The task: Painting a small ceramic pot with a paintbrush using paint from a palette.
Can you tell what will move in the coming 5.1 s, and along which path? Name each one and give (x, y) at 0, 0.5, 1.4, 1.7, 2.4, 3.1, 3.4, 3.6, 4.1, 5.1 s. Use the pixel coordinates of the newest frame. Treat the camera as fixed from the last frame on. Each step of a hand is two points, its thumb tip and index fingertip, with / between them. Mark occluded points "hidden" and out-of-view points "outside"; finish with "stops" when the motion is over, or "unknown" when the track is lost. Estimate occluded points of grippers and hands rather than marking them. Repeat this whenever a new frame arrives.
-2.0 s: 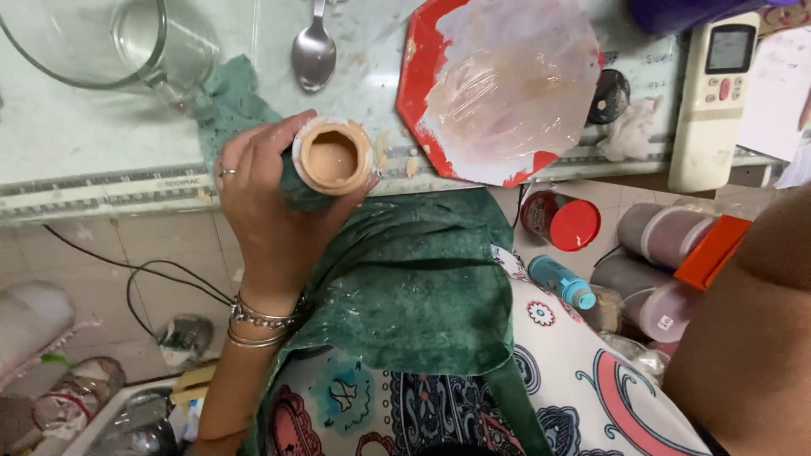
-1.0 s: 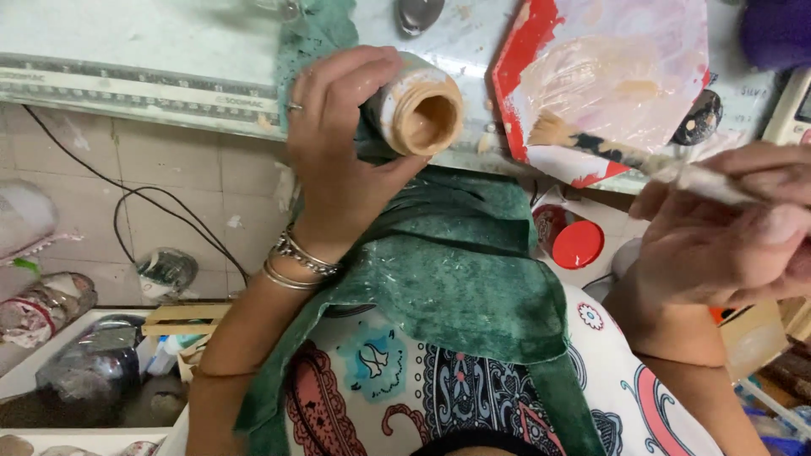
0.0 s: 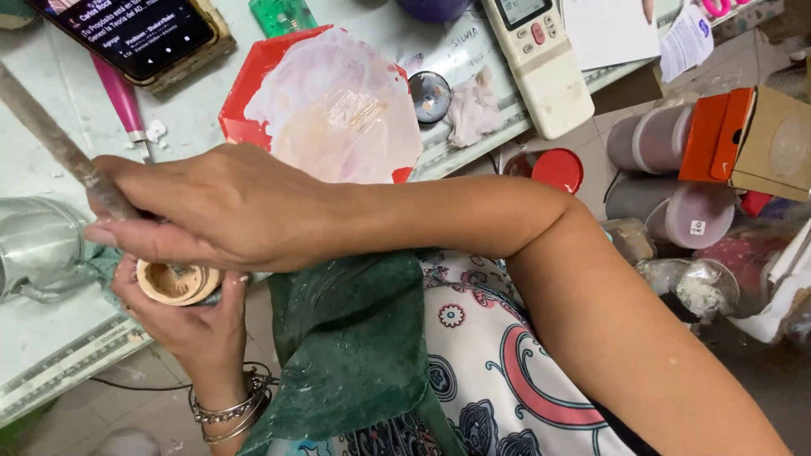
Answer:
small jar of peach paint: (177, 276) (173, 274) (170, 273) (164, 277) (148, 285) (159, 278) (157, 279) (144, 289) (140, 295) (168, 293)
long wooden paintbrush: (82, 167) (134, 133) (160, 218) (246, 297) (274, 344) (292, 321) (281, 335) (309, 333) (298, 338) (224, 236)
left hand: (236, 264)/(139, 252) (211, 265)/(132, 253) (215, 264)/(120, 259) (217, 270)/(120, 260) (196, 287)/(115, 262) (208, 269)/(114, 264) (209, 273)/(112, 264) (187, 290)/(110, 265) (176, 313)/(113, 265) (201, 255)/(112, 280)
right hand: (106, 248)/(114, 197) (103, 255)/(118, 253) (123, 254)/(148, 249) (200, 289)/(214, 299) (228, 284)/(182, 323) (245, 261)/(212, 302) (237, 269)/(195, 318) (249, 268)/(216, 301) (197, 299)/(232, 296) (196, 235)/(225, 212)

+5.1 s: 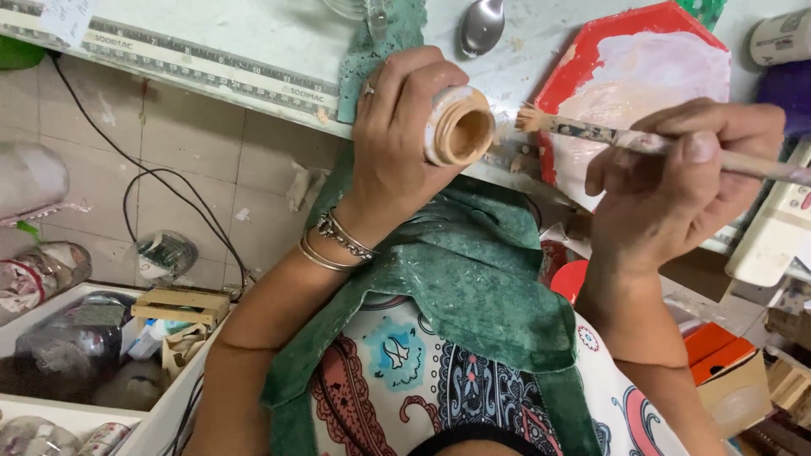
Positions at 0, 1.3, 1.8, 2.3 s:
small jar of peach paint: (454, 125) (467, 147) (467, 129) (472, 135)
long wooden paintbrush: (678, 149) (642, 121) (640, 172) (651, 225)
left hand: (497, 121)/(456, 76) (503, 132)/(484, 107) (496, 115)/(476, 82) (501, 127)/(481, 84)
right hand: (699, 134)/(679, 130) (600, 108)/(593, 125) (594, 158)/(587, 142) (591, 194)/(580, 183)

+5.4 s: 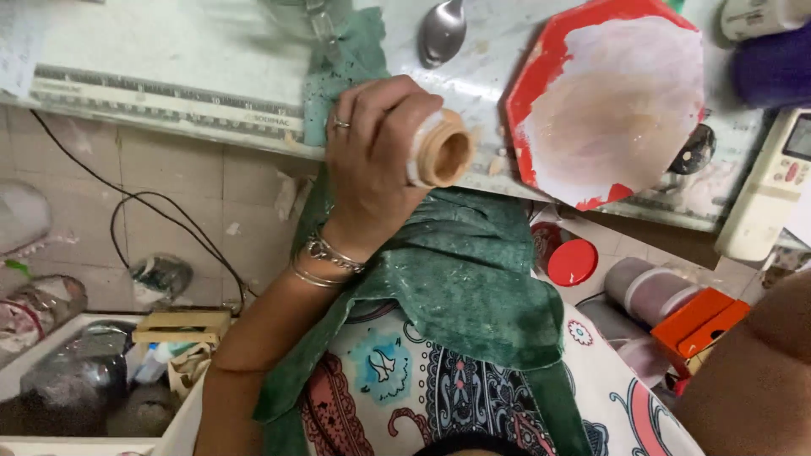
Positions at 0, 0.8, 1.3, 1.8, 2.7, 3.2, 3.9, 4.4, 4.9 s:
small jar of peach paint: (435, 146) (455, 157) (463, 166) (470, 165) (449, 162) (451, 149) (454, 150) (456, 135) (456, 135)
long wooden paintbrush: hidden (625, 218) (615, 206) (628, 246) (613, 206) (618, 283) (607, 304) (629, 201) (630, 223)
left hand: (469, 132)/(428, 96) (447, 124)/(459, 119) (450, 116)/(468, 130) (466, 112)/(478, 130) (485, 182)/(448, 118) (478, 187)/(454, 103) (484, 186)/(455, 107) (481, 162)/(438, 93) (481, 165)/(440, 94)
right hand: (774, 231)/(746, 241) (562, 195)/(570, 199) (554, 194)/(569, 208) (551, 208)/(563, 217) (567, 188)/(574, 188) (534, 223)/(531, 205) (524, 212)/(518, 205) (571, 162)/(573, 169) (549, 187)/(585, 196)

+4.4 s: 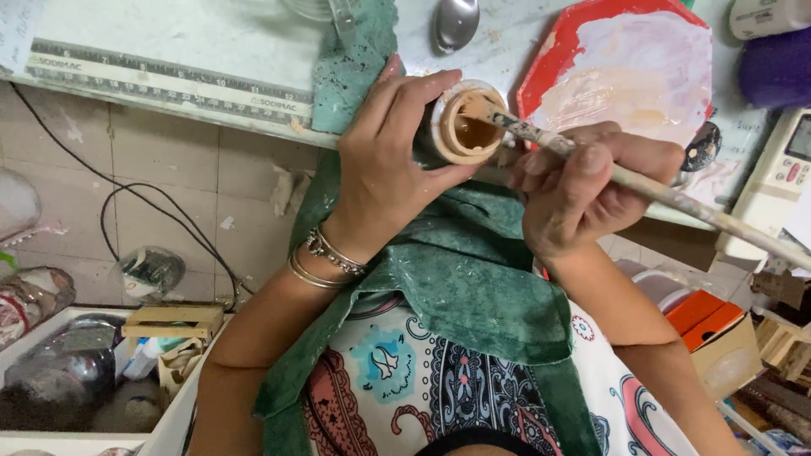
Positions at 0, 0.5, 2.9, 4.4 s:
small jar of peach paint: (464, 124) (464, 124) (434, 122) (451, 144)
long wooden paintbrush: (646, 187) (643, 212) hidden hidden
paint-stained green rag: (351, 66) (351, 66) (368, 91) (409, 178)
round black jar lid: (701, 146) (701, 146) (701, 146) (735, 141)
left hand: (491, 151)/(451, 76) (490, 154)/(454, 78) (389, 92)/(351, 101) (484, 169)/(443, 106)
right hand: (589, 147)/(589, 156) (562, 175)/(597, 185) unknown

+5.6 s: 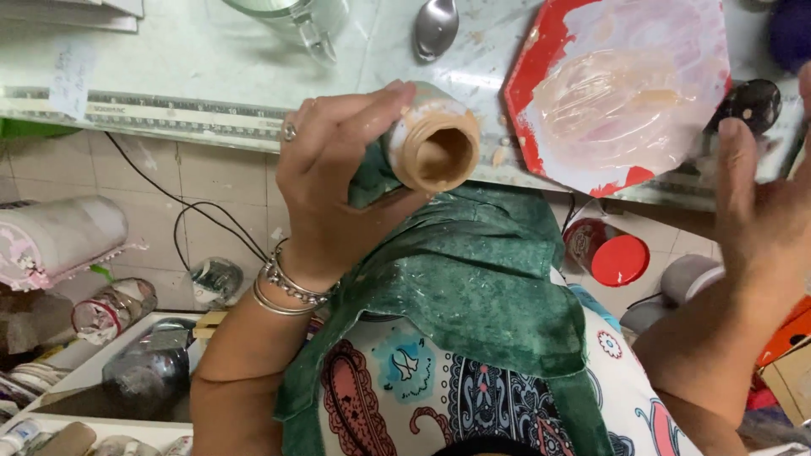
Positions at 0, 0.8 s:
small jar of peach paint: (431, 139) (569, 140)
left hand: (453, 162)/(403, 104) (412, 160)/(380, 122)

